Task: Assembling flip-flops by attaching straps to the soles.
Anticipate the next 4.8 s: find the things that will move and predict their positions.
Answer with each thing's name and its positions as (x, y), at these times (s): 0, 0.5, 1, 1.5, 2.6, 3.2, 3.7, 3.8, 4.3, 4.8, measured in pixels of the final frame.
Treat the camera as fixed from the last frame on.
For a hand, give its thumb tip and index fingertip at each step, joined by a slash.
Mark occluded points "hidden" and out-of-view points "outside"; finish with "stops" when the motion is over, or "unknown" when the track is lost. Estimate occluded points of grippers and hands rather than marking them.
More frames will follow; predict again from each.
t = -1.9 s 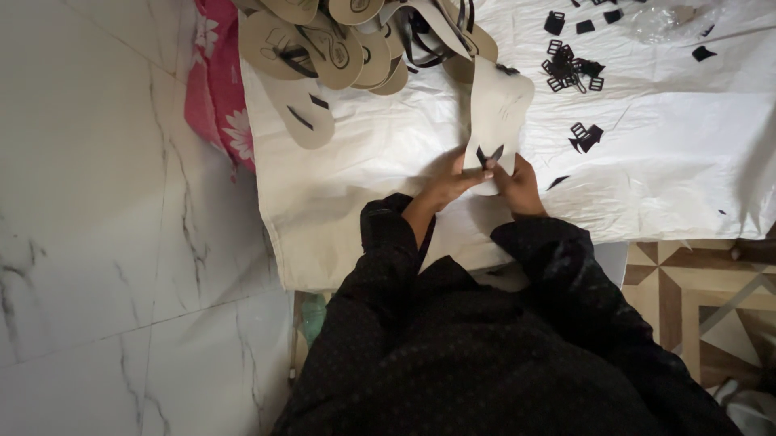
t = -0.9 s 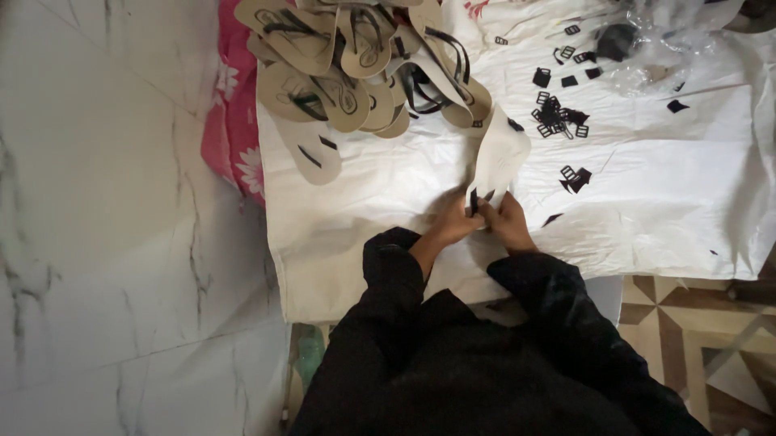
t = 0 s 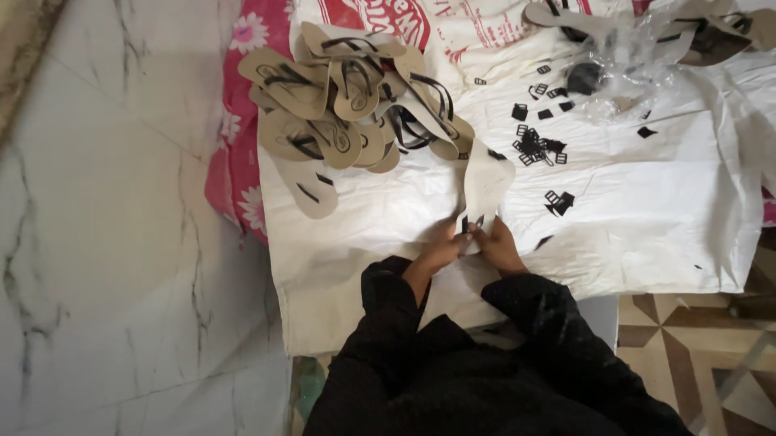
tan flip-flop with black strap: (485, 191) (488, 193) (508, 195) (495, 185) (495, 202) (434, 99) (307, 59) stops
tan flip-flop with black strap: (567, 23) (567, 23) (567, 23) (567, 23) (567, 23) (567, 23) (567, 23) (567, 23) (539, 16) (520, 12)
left hand: (470, 235)/(472, 226) (471, 236)/(470, 227) (445, 220)/(448, 199) (452, 227)/(466, 202) (468, 241)/(478, 220) (392, 179)/(399, 163) (355, 125)/(347, 102) (377, 142)/(373, 119) (421, 171)/(421, 155) (420, 173)/(417, 152)
right hand: (471, 224)/(472, 216) (482, 225)/(478, 218) (488, 222)/(482, 213) (490, 215)/(495, 206) (507, 209)/(500, 216) (515, 202)/(491, 191) (491, 211)/(470, 208) (487, 211)/(467, 209) (504, 174)/(494, 160) (557, 43)/(559, 29)

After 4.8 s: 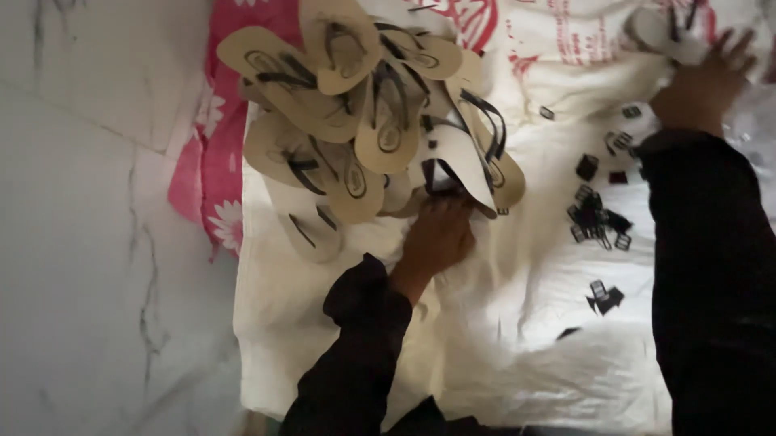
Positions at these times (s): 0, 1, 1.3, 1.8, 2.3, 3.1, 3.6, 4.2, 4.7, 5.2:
tan flip-flop with black strap: (669, 36) (527, 83) (529, 230) (540, 359) (514, 357) (502, 344) (500, 344) (503, 338) (492, 345) (483, 324)
left hand: (469, 231)/(471, 201) (482, 242)/(484, 218) (484, 259)/(492, 237) (512, 323)/(513, 299) (498, 316)/(497, 299) (491, 308)/(489, 309) (500, 318)/(491, 323) (491, 325)/(502, 304) (501, 326)/(497, 306) (495, 312)/(498, 301)
right hand: (688, 78)/(696, 58) (573, 81)/(558, 64) (549, 251)/(534, 230) (529, 340)/(527, 323) (518, 345)/(521, 355) (519, 348)/(537, 318) (519, 332)/(510, 319) (523, 327)/(517, 314) (515, 339)/(509, 323) (511, 335)/(496, 328)

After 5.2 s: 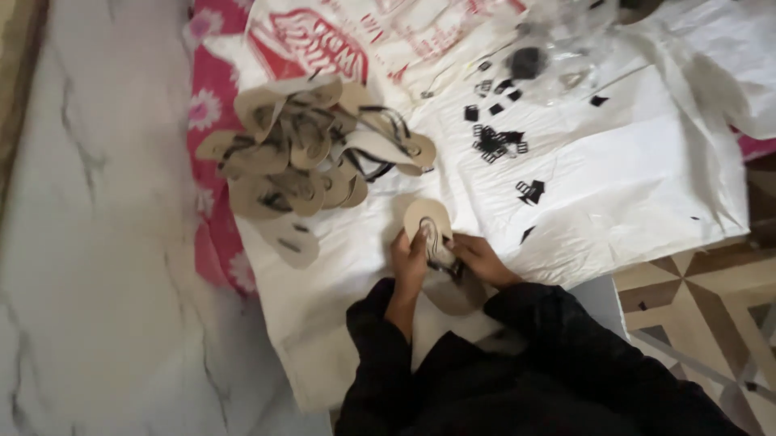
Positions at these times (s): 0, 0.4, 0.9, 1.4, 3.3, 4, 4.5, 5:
tan flip-flop with black strap: (439, 254) (333, 127) (300, 89) stops
tan flip-flop with loose black strap: hidden hidden hidden hidden hidden hidden (476, 149) (466, 200)
left hand: (424, 229)/(427, 223) (283, 132)/(275, 121) (350, 184)/(352, 168) (414, 238)/(417, 216) (423, 224)/(421, 210) (423, 221)/(420, 202) (429, 217)/(425, 200) (455, 251)/(452, 240)

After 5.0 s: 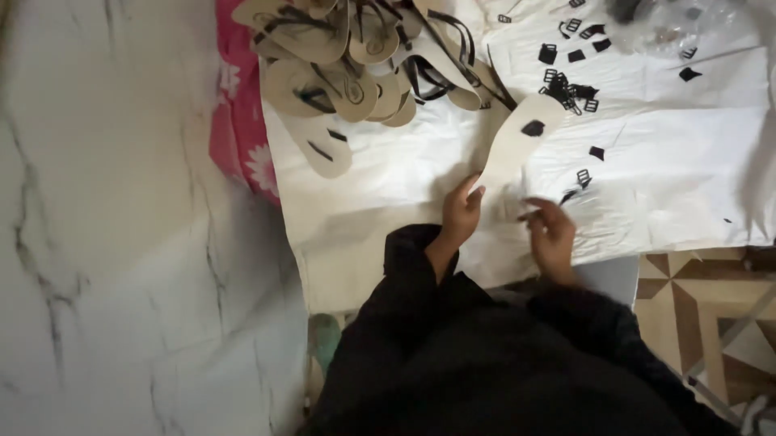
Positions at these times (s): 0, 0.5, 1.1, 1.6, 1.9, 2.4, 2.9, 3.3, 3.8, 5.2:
tan flip-flop with loose black strap: (514, 143) (516, 156) (509, 157) (510, 160) (510, 160) (536, 179) (508, 205) (500, 221) (498, 215) (513, 183)
small bunch of black buckles and scraps: (581, 182) hidden hidden (580, 199) (580, 151) (579, 57) stops
left hand: (488, 193)/(486, 182) (481, 196)/(479, 180) (478, 195)/(475, 179) (479, 196)/(475, 184) (482, 197)/(479, 187) (502, 228)/(527, 211) (503, 202)/(493, 179) (510, 203)/(486, 171) (483, 196)/(476, 179) (506, 211)/(505, 199)
right hand: (532, 219)/(526, 204) (548, 205)/(570, 179) (568, 207)/(564, 196) (579, 197)/(575, 196) (600, 104)/(620, 84) (549, 185)/(556, 159) (529, 190)/(518, 176) (523, 190)/(524, 170) (502, 216)/(520, 188) (525, 191)/(534, 172)

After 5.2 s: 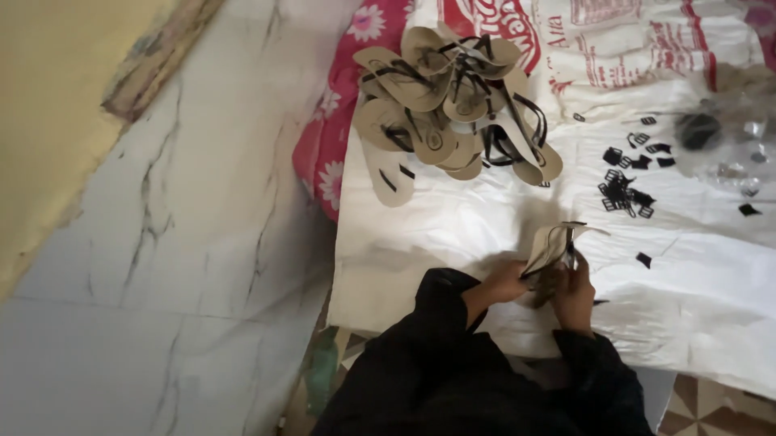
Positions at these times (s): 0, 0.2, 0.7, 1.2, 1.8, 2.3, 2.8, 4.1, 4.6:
tan flip-flop with loose black strap: (552, 257) (542, 250) (557, 251) (551, 242) (551, 246) (555, 235) (552, 231) (542, 258) (541, 259)
left hand: (540, 282)/(541, 271) (534, 282)/(534, 276) (530, 281)/(528, 276) (530, 269)/(523, 273) (537, 267)/(526, 253) (540, 267)/(533, 260) (534, 269)/(530, 265) (536, 277)/(528, 273) (542, 281)/(535, 274)
right hand: (563, 266)/(574, 250) (563, 268)/(562, 257) (584, 271)/(585, 275) (567, 267)/(567, 261) (554, 271)/(556, 265) (555, 263)/(556, 264) (555, 261)/(556, 258) (565, 277)/(564, 268) (554, 280)/(550, 278)

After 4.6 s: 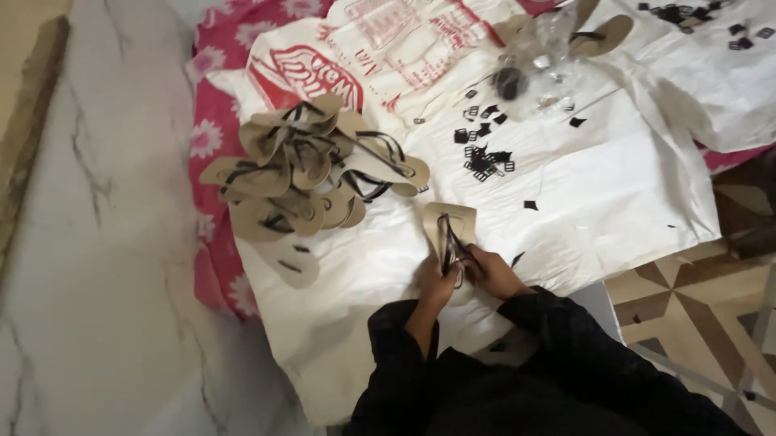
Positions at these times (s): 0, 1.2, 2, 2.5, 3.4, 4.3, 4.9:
left hand: (461, 262)/(454, 258) (447, 254)/(445, 251) (451, 262)/(453, 262) (452, 275)/(457, 263) (450, 263)/(451, 273) (448, 262)/(451, 255) (448, 257)/(448, 259)
right hand: (465, 258)/(463, 258) (446, 289)/(450, 278) (459, 263)/(461, 259) (456, 268)/(458, 257) (470, 246)/(466, 255) (460, 257)/(465, 264) (460, 259)/(453, 252)

